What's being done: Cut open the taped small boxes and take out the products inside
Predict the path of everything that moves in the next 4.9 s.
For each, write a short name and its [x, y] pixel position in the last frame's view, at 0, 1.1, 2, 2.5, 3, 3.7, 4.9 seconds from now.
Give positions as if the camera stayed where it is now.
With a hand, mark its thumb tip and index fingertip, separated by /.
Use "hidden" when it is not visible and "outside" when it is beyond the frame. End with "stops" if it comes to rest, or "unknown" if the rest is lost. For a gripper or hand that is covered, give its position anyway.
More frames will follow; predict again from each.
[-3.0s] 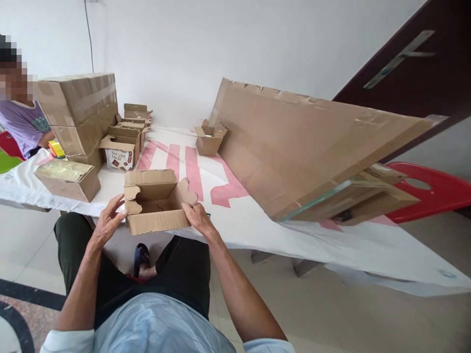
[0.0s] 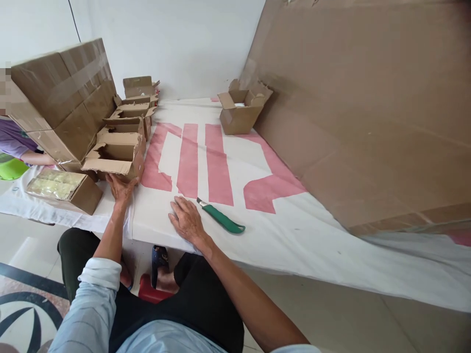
green utility knife: [222, 218] [222, 218] [236, 208] [236, 206] [237, 206] [243, 215] [244, 228]
small cardboard box with yellowish tape: [64, 190] [64, 190] [64, 190] [64, 190] [96, 195] [142, 202] [148, 206]
left hand: [140, 177]/[114, 166] [136, 174]/[114, 163] [127, 217]/[128, 210] [48, 176]/[32, 177] [81, 194]/[70, 190] [111, 205]/[110, 193] [110, 211]/[113, 202]
right hand: [171, 214]/[168, 204] [172, 212]/[168, 206] [235, 210]/[235, 207] [234, 207]/[232, 203] [234, 207]/[233, 203] [230, 203]/[228, 196] [172, 214]/[173, 194]

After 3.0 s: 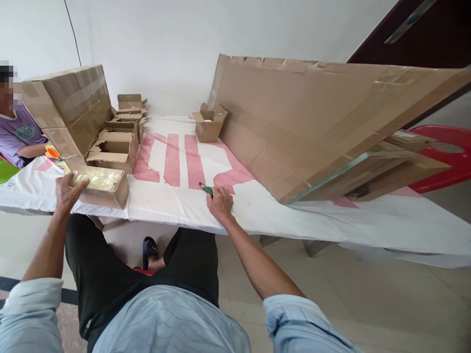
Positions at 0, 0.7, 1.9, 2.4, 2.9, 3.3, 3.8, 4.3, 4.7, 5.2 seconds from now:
small cardboard box with yellowish tape: [97, 185] [137, 191] [143, 192] [143, 191] [144, 192] stops
left hand: [88, 180]/[77, 178] [114, 187]/[112, 181] [116, 188]/[116, 185] [115, 190]/[117, 184] [115, 188]/[118, 185] [118, 182]/[114, 180] [116, 183]/[115, 179] [118, 183]/[116, 180] [120, 188]/[116, 181] [118, 187]/[117, 183]
right hand: [210, 194]/[209, 192] [206, 189]/[204, 185] [163, 192]/[163, 181] [164, 192]/[164, 181] [164, 192]/[164, 181] [164, 192]/[164, 181] [162, 187]/[163, 174] [126, 191]/[129, 188] [125, 190]/[129, 189] [127, 184]/[126, 188]

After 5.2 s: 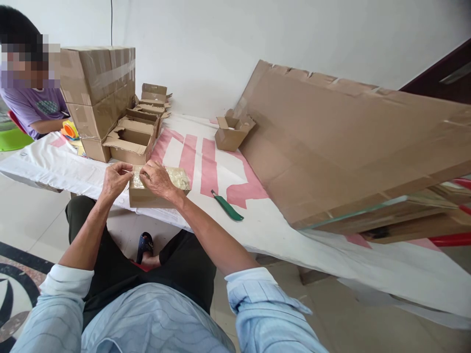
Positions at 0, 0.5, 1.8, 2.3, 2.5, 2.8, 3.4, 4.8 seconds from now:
green utility knife: [228, 207] [228, 207] [228, 207] [228, 207] [228, 207] [228, 207] [226, 201] [156, 177]
small cardboard box with yellowish tape: [158, 187] [157, 187] [159, 186] [152, 184] [151, 182] [148, 181] [146, 179] [152, 187]
left hand: [132, 175]/[131, 170] [130, 179]/[131, 179] [140, 178]/[139, 182] [135, 177]/[131, 180] [133, 174]/[132, 176] [133, 170]/[130, 171] [131, 173]/[127, 173] [127, 194]/[134, 180]
right hand: [140, 174]/[139, 178] [142, 171]/[139, 175] [188, 180]/[186, 176] [190, 180]/[189, 176] [199, 197]/[198, 193] [201, 198]/[200, 193] [222, 204]/[223, 202] [153, 178]/[150, 181]

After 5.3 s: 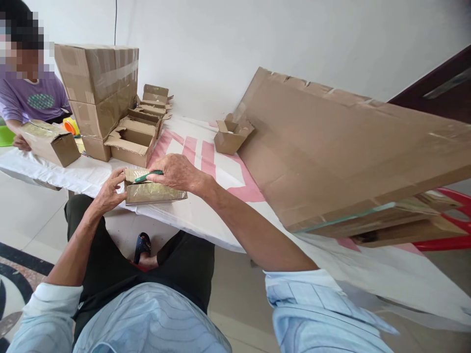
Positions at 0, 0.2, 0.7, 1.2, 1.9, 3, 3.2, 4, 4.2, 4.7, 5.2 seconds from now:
green utility knife: [152, 175] [154, 175] [188, 172] [194, 175] [203, 180] [216, 205] [217, 203] [233, 211] stops
small cardboard box with yellowish tape: [155, 186] [155, 186] [156, 184] [161, 182] [163, 181] [157, 175] [157, 175] [162, 187] stops
left hand: [128, 193]/[136, 179] [128, 193]/[136, 178] [126, 192]/[137, 174] [130, 190]/[143, 173] [132, 189]/[144, 173] [137, 187]/[136, 159] [139, 188]/[135, 156] [149, 185]/[144, 167] [146, 176]/[143, 168] [147, 178]/[147, 171] [145, 176]/[143, 168]
right hand: [146, 175]/[147, 179] [150, 176]/[158, 180] [178, 175]/[188, 178] [191, 176]/[196, 179] [199, 182]/[200, 185] [213, 206]/[212, 201] [211, 204]/[210, 199] [184, 190]/[184, 182] [186, 191]/[182, 182] [182, 176]/[182, 180] [187, 193]/[182, 192]

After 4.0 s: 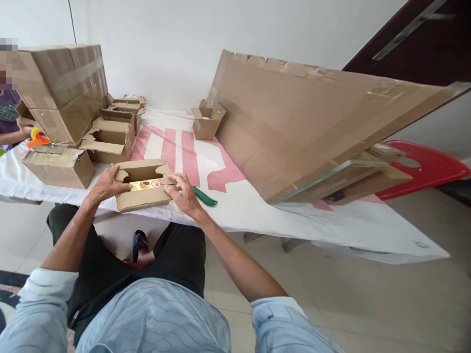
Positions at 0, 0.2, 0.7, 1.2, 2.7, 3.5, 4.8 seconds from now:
left hand: [130, 186]/[123, 169] [125, 178]/[123, 170] [126, 180]/[126, 172] [124, 178]/[123, 170] [124, 182]/[127, 179] [129, 188]/[131, 178] [136, 189]/[141, 181]
right hand: [163, 185]/[163, 177] [162, 187]/[160, 178] [157, 172]/[160, 176] [165, 188]/[161, 188] [163, 199]/[163, 197] [157, 185]/[161, 174] [160, 178]/[156, 178]

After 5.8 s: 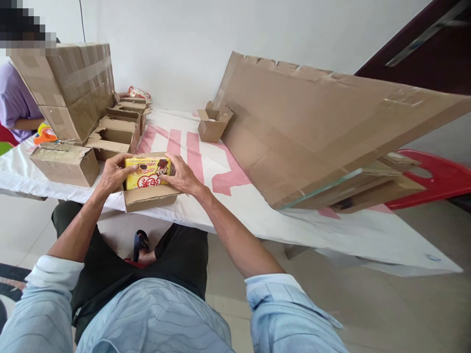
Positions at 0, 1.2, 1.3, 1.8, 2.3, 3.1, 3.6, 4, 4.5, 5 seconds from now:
small cardboard box with yellowish tape: [150, 191] [150, 191] [150, 191] [150, 191] [150, 191] [150, 191] [150, 191] [150, 191] [150, 191] [157, 183]
yellow snack box: [147, 173] [136, 150] [137, 153] [142, 147] [142, 143] [142, 133] [142, 126] [143, 124] [146, 148] [192, 138]
right hand: [160, 177]/[160, 156] [148, 166]/[147, 154] [148, 172]/[146, 159] [160, 150]/[157, 147] [152, 142]/[149, 142] [154, 135]/[155, 129] [156, 128]/[155, 121] [158, 124]/[156, 117] [154, 151]/[156, 151] [197, 147]/[199, 147]

